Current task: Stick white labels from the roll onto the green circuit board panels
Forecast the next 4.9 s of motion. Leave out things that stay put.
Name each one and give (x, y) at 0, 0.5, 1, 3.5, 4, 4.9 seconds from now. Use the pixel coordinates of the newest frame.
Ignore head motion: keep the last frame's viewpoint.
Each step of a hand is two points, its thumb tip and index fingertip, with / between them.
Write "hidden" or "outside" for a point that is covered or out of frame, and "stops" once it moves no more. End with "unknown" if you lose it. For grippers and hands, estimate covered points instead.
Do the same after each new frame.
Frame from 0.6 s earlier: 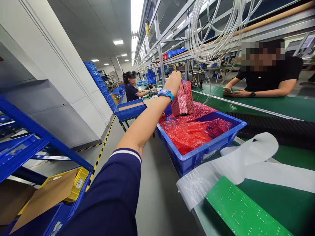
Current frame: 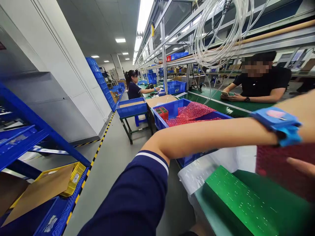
red bubble wrap sheet: (278, 156) hidden outside hidden hidden hidden

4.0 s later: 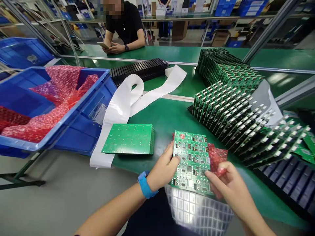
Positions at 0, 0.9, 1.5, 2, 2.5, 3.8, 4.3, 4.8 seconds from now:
red bubble wrap sheet: (218, 161) (221, 173) (219, 168) (243, 181) (278, 200) stops
batch of green circuit panels with red stickers: (191, 163) (194, 166) (192, 164) (189, 163) (198, 167) (215, 171) (225, 174) (219, 170)
left hand: (179, 155)/(180, 137) (184, 165)/(178, 141) (189, 161)/(177, 140) (184, 155)/(175, 136) (195, 162)/(178, 132) (191, 152)/(188, 141) (174, 145)/(179, 139) (178, 147)/(180, 140)
right hand: (207, 170)/(219, 175) (210, 179)/(223, 185) (210, 176)/(222, 183) unknown

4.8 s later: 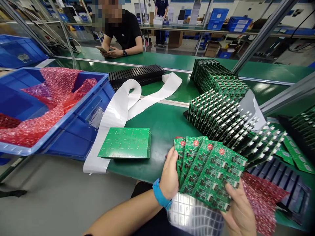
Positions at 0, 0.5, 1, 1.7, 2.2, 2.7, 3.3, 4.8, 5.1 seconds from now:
batch of green circuit panels with red stickers: (213, 172) (223, 177) (222, 175) (214, 173) (212, 172) (212, 171) (206, 170) (165, 114) (166, 116)
left hand: (175, 151)/(177, 145) (170, 152)/(175, 144) (170, 151)/(174, 145) (182, 156)/(180, 143) (180, 154)/(181, 144) (178, 153)/(180, 143) (180, 153)/(177, 143) (167, 110)/(166, 110) (188, 199)/(197, 190)
right hand: (227, 182)/(233, 170) (235, 189)/(244, 177) (235, 187)/(243, 175) (228, 180)/(232, 169) (227, 179)/(230, 168) (227, 177)/(231, 166) (227, 177)/(231, 164) (170, 107)/(171, 107) (192, 132)/(189, 134)

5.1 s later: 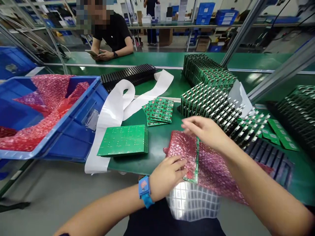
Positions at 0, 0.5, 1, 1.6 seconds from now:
red bubble wrap sheet: (214, 167) (224, 166) (220, 168) (220, 168)
left hand: (185, 184)/(193, 176) (147, 161)/(148, 159) (166, 165)/(169, 154) (179, 151)/(184, 154)
right hand: (183, 123)/(181, 125) (196, 162)/(194, 151) (197, 171)/(196, 152) (200, 152)/(195, 149)

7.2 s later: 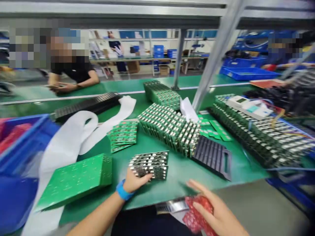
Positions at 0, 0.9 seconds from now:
red bubble wrap sheet: (198, 214) (193, 187)
stack of green circuit panels with red stickers: (150, 165) (142, 168)
left hand: (152, 171)/(147, 167) (135, 163)/(129, 157)
right hand: (191, 201)/(187, 177) (198, 176)/(193, 174)

